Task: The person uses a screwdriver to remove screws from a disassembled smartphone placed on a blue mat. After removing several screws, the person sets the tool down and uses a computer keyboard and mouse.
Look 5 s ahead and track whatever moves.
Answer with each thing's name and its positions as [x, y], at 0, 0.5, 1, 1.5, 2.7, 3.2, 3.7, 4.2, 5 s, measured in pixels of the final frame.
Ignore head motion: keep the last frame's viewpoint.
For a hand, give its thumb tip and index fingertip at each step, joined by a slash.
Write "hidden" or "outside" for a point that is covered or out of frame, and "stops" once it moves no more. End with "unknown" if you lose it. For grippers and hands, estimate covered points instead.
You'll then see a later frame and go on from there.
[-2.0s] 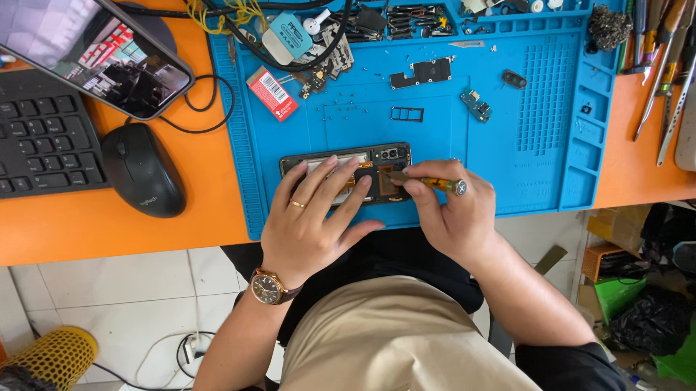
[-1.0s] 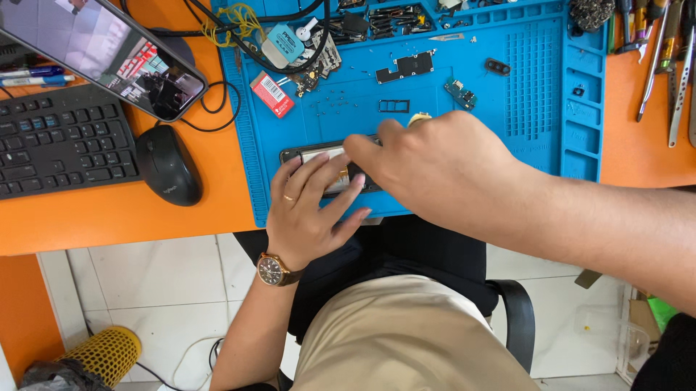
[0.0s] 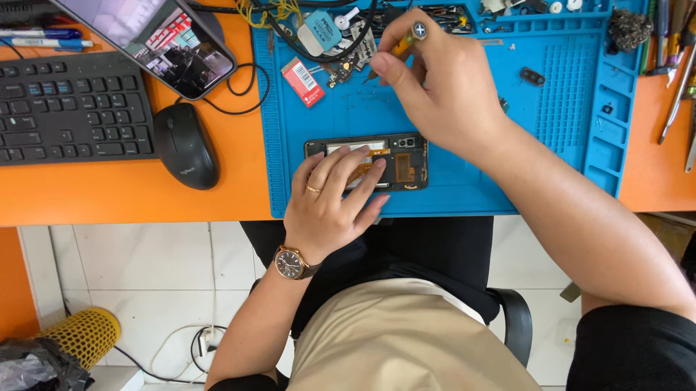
yellow-handled screwdriver: [396, 52] [466, 98] [487, 133] [477, 136] hidden [429, 140] [432, 132] [441, 101] [418, 163]
left hand: [386, 191]/[381, 162] [386, 189]/[376, 162] [383, 188]/[380, 160] [381, 185]/[379, 159] [376, 191]/[371, 165] [373, 188]/[372, 166] [376, 189]/[371, 164] [382, 188]/[374, 166] [367, 180]/[359, 177]
right hand: [376, 59]/[386, 51] [447, 95]/[454, 92] [474, 130]/[474, 129] [460, 134]/[464, 129] [435, 139]/[471, 146] [435, 135]/[471, 145] [426, 134]/[468, 133] [424, 99]/[435, 95] [421, 164]/[415, 161]

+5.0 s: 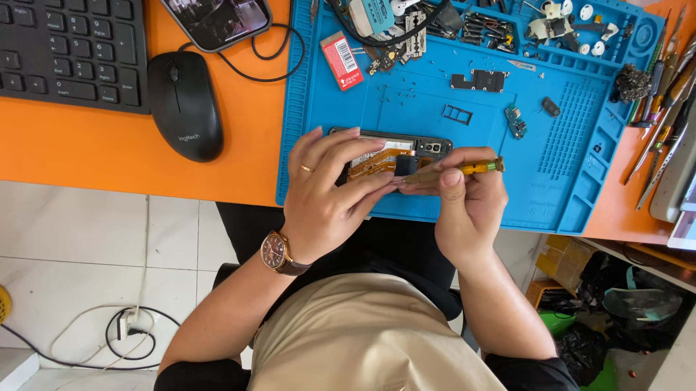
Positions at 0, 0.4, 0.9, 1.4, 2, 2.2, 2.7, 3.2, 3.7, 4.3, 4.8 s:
yellow-handled screwdriver: [451, 172] [463, 171] [475, 154] hidden hidden hidden hidden [525, 75] [485, 74] [462, 166] [457, 174]
left hand: [396, 180]/[392, 176] [406, 186]/[397, 161] [405, 187]/[406, 158] [401, 186]/[400, 159] [412, 187]/[407, 158] [416, 187]/[402, 159] [414, 193]/[409, 161] [410, 194]/[409, 165] [407, 192]/[406, 164] [403, 184]/[402, 180] [401, 183]/[399, 184]
right hand: [459, 173]/[444, 168] [456, 173]/[452, 163] [456, 149]/[459, 143] [427, 142]/[474, 147] [451, 151]/[449, 171] [418, 150]/[430, 183] [436, 150]/[446, 166] [499, 78]/[506, 67] [470, 78]/[474, 73] [460, 168]/[451, 164] [445, 173]/[444, 169]

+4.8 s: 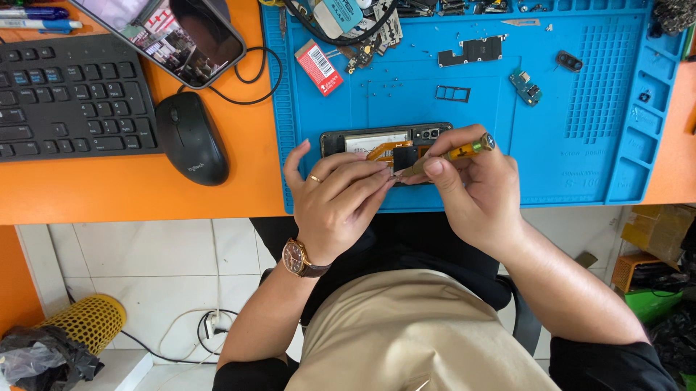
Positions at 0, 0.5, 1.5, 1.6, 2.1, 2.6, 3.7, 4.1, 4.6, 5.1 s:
yellow-handled screwdriver: [446, 157] [444, 164] [454, 195] [450, 198] [457, 198] [427, 186] [502, 64] [521, 159] [506, 179] [504, 179]
left hand: [394, 175]/[390, 177] [393, 177]/[391, 175] [412, 188]/[405, 161] [416, 187]/[403, 161] [409, 187]/[401, 163] [407, 186]/[400, 163] [410, 180]/[404, 162] [411, 178]/[403, 162] [408, 177]/[403, 162] [440, 199]/[430, 163]
right hand: [431, 158]/[435, 154] [428, 166]/[430, 158] [435, 196]/[434, 187] [436, 201]/[430, 190] [458, 192]/[463, 206] [434, 198]/[472, 209] [477, 67]/[488, 61] [508, 158]/[507, 150] [486, 180]/[491, 169] [482, 180]/[487, 168]

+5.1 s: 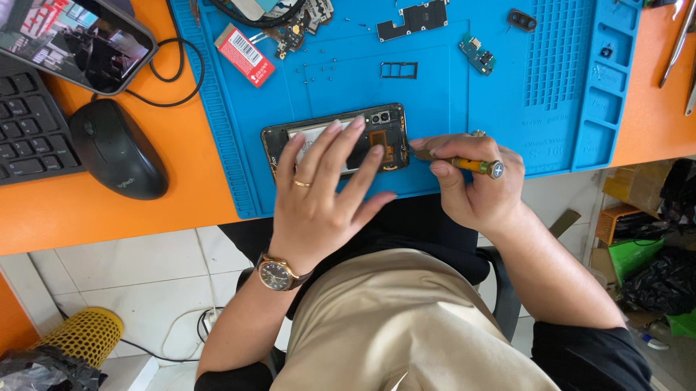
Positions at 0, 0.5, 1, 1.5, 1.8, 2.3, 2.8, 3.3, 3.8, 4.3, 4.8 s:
yellow-handled screwdriver: [459, 162] [457, 163] [459, 165] [466, 154] [464, 120] [463, 124] [413, 160] [405, 127] [394, 79] [378, 33] [469, 167]
left hand: [397, 188]/[381, 152] [410, 186]/[407, 146] [405, 183]/[401, 150] [405, 181]/[398, 146] [403, 180]/[392, 146] [403, 178]/[393, 146] [400, 183]/[390, 146] [400, 185]/[391, 149] [398, 178]/[390, 147] [401, 190]/[389, 159] [384, 168]/[373, 149]
right hand: [435, 165]/[442, 150] [433, 167]/[439, 154] [437, 166]/[441, 154] [448, 154]/[451, 145] [446, 123]/[446, 123] [436, 129]/[441, 128] [457, 158]/[466, 176] [409, 163]/[443, 172] [372, 80]/[378, 74] [363, 42]/[370, 34] [475, 170]/[479, 158]

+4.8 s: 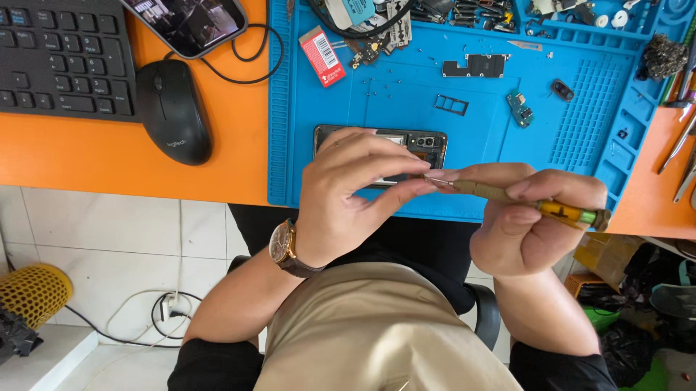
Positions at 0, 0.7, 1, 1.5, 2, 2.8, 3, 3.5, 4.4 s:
yellow-handled screwdriver: [517, 198] [505, 203] [486, 207] [449, 198] [493, 189] [571, 174] [589, 174] [557, 178] [543, 164]
disassembled smartphone: [381, 155] [381, 155] [381, 155] [381, 155] [381, 155] [399, 174] [437, 173] [391, 153] [396, 155]
left hand: [428, 184]/[424, 165] [410, 112]/[408, 68] [405, 66]/[417, 40] [398, 84]/[405, 72] [402, 129]/[405, 121] [428, 188]/[446, 149] [465, 166]/[474, 142] [355, 149]/[338, 136] [361, 155]/[329, 135]
right hand: [526, 201]/[523, 192] [495, 204]/[500, 193] [470, 205]/[477, 197] [481, 206]/[475, 208] [435, 209]/[478, 220] [585, 183]/[567, 172] [610, 184]/[586, 177] [569, 178]/[557, 174] [545, 163]/[548, 164]

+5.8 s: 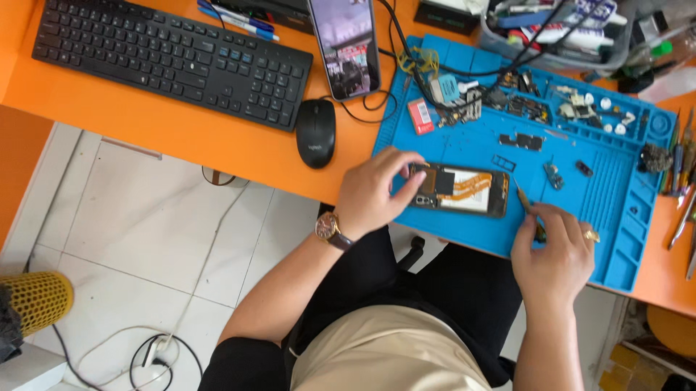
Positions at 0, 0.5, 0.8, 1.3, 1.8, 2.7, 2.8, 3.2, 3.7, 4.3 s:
yellow-handled screwdriver: [529, 210] [510, 204] stops
black computer mouse: [315, 133] [315, 133] [320, 141] [329, 142] [343, 149] [337, 154] [335, 154] [340, 148] stops
left hand: [422, 176]/[421, 164] [287, 142]/[290, 127] [216, 107]/[194, 75] [240, 109]/[207, 69] [249, 126]/[215, 74] [244, 117]/[216, 74] [244, 116]/[215, 74] [243, 116]/[211, 71] [224, 126]/[227, 38] [199, 104]/[174, 34]
right hand: [537, 218]/[533, 211] [322, 158]/[326, 134] [300, 147]/[305, 112] [303, 149]/[308, 120] [317, 153]/[325, 124] [314, 157]/[318, 131] [313, 156]/[319, 130] [317, 153]/[328, 126] [319, 153]/[327, 121] [317, 153]/[321, 125]

